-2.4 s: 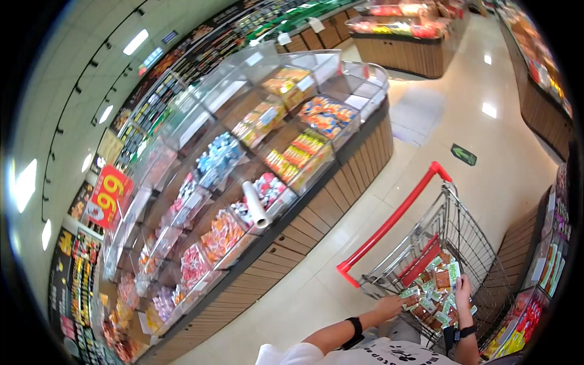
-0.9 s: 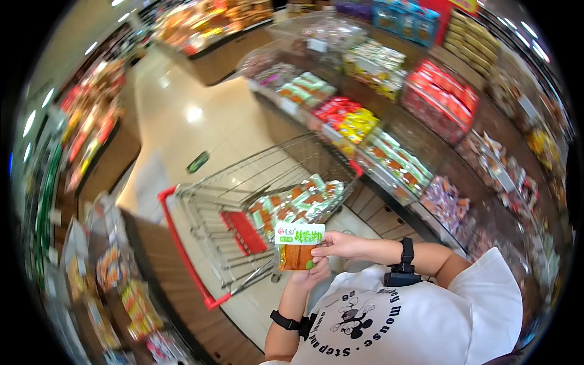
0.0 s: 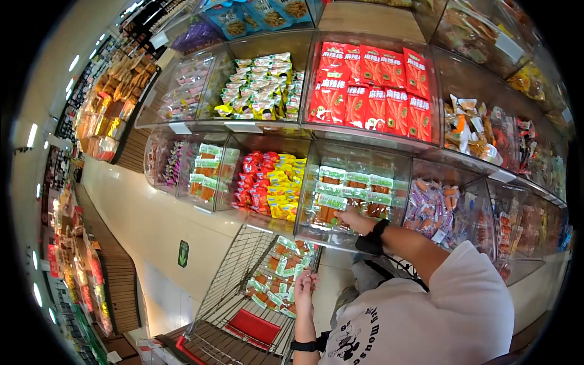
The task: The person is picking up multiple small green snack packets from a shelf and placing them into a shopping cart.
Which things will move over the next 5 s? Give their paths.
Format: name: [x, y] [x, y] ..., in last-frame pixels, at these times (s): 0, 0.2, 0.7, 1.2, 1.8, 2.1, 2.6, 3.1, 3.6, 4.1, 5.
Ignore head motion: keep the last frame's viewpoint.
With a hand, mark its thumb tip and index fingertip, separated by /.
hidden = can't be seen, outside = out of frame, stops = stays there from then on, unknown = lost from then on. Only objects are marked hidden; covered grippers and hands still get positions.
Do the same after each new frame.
green and white snack packet: hidden hidden hidden hidden hidden hidden hidden hidden [298, 247] [257, 281] outside
left hand: [308, 278]/[308, 272] [304, 275]/[305, 270] [297, 293]/[299, 287] [273, 343]/[273, 339] [271, 360]/[270, 357] [272, 357]/[272, 355] [272, 359]/[271, 357] [273, 357]/[272, 355] [270, 356]/[271, 354] [271, 355]/[271, 354] outside
right hand: [334, 213]/[337, 217] [328, 216]/[333, 220] [323, 219]/[333, 221] [311, 268]/[315, 265] unknown

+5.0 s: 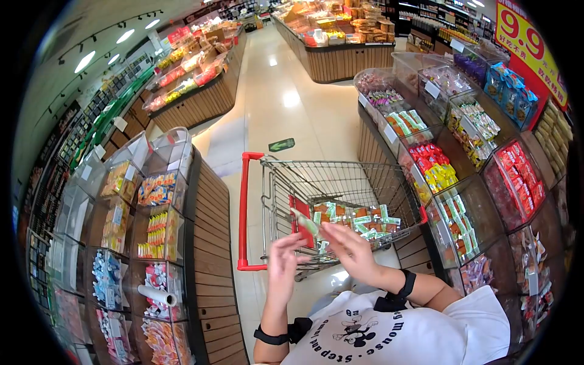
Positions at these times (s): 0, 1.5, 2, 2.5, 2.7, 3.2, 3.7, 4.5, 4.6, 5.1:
green and white snack packet: [308, 224] [390, 243] [451, 232] [446, 231] [443, 235] [447, 229] stops
green and white snack packet: hidden hidden hidden hidden hidden hidden hidden [388, 187] [405, 182] [491, 194]
left hand: [292, 252]/[287, 238] [371, 256]/[375, 257] [433, 226]/[434, 227] [428, 219]/[430, 218] [402, 218]/[402, 219] [322, 237]/[320, 237] [318, 244]/[316, 244] [333, 235]/[333, 232] [360, 211]/[360, 209] [483, 191]/[480, 184]
right hand: [330, 251]/[325, 230] [400, 244]/[398, 240] [451, 237]/[451, 240] [448, 235]/[448, 244] [445, 239]/[445, 246] [419, 184]/[421, 181] [361, 210]/[360, 203] [394, 190]/[392, 190] [411, 188]/[408, 188] [493, 204]/[502, 193]

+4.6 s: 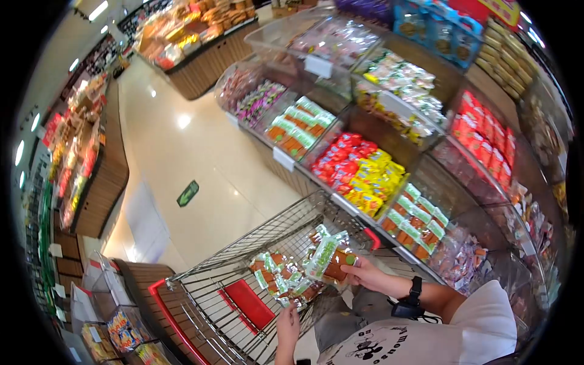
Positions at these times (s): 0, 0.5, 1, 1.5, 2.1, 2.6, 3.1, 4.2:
green and white snack packet: [332, 259] [473, 275] [502, 296] [474, 250] [437, 243] [432, 246] [429, 249] hidden
left hand: [295, 312]/[293, 305] [461, 282]/[455, 265] [494, 310]/[491, 287] [463, 260]/[453, 237] [425, 245]/[423, 237] [429, 241]/[427, 235] [387, 255]/[389, 249] [267, 344]/[265, 341]
right hand: [344, 268]/[341, 262] [477, 287]/[491, 266] [496, 314]/[504, 313] [474, 271]/[478, 259] [448, 249]/[449, 246] [420, 260]/[418, 252] [420, 261]/[420, 257] [272, 265]/[269, 260]

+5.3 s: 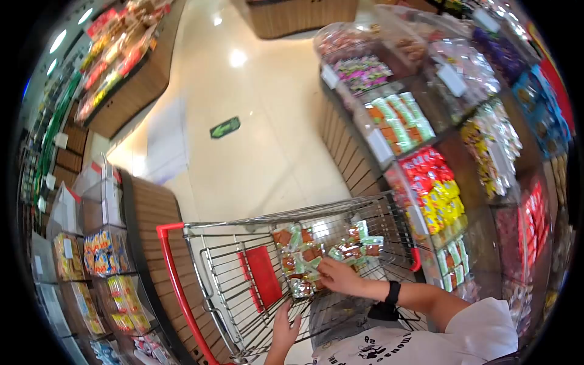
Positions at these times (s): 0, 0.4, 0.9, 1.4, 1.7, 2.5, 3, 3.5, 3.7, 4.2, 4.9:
green and white snack packet: [315, 273] [422, 307] [473, 349] [455, 297] [460, 251] [450, 236] [453, 231] stops
left hand: [299, 316]/[290, 303] [441, 332]/[442, 324] outside/[482, 363] [470, 304]/[472, 305] [468, 263]/[467, 265] [447, 249]/[452, 238] [462, 259]/[467, 250] [334, 327]/[334, 319] [285, 335]/[282, 328] [282, 329]/[278, 325] [276, 325]/[276, 320]
right hand: [322, 278]/[321, 272] [463, 333]/[476, 323] [506, 357]/[500, 360] [475, 307]/[472, 298] [473, 264]/[470, 264] [463, 240]/[464, 239] [457, 244]/[460, 237] [428, 298]/[427, 291] [409, 296]/[408, 288] [335, 271]/[339, 271] [294, 238]/[297, 240]

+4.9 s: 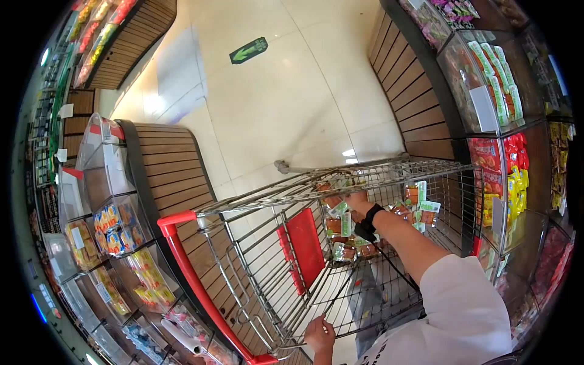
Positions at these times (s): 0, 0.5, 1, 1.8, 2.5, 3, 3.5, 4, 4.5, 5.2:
green and white snack packet: [336, 201] [350, 304] outside hidden outside [520, 324] [507, 247] [511, 248] stops
left hand: [324, 322]/[324, 317] [326, 340]/[311, 339] outside outside outside [512, 325]/[502, 326] [518, 272]/[520, 260] [476, 283]/[476, 272] [345, 331]/[340, 322] [335, 324]/[330, 318]
right hand: [344, 196]/[348, 198] [363, 296]/[364, 294] outside unknown

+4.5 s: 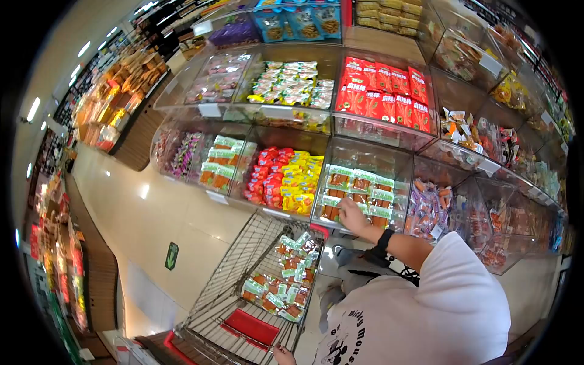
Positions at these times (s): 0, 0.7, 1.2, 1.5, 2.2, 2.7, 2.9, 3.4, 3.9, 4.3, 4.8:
green and white snack packet: hidden hidden [249, 288] [248, 288] outside outside outside outside [370, 192] [386, 180] [385, 183]
left hand: [283, 347]/[278, 344] [276, 347]/[272, 347] [271, 346]/[269, 345] [274, 346]/[271, 344] outside outside outside outside [310, 298]/[314, 289] [308, 264]/[311, 260] [305, 258]/[306, 257]
right hand: [342, 211]/[340, 207] [277, 292]/[277, 287] [252, 281]/[250, 280] [250, 281]/[252, 280] outside outside outside outside [375, 194]/[376, 198] [383, 184]/[387, 182] [369, 190]/[375, 182]

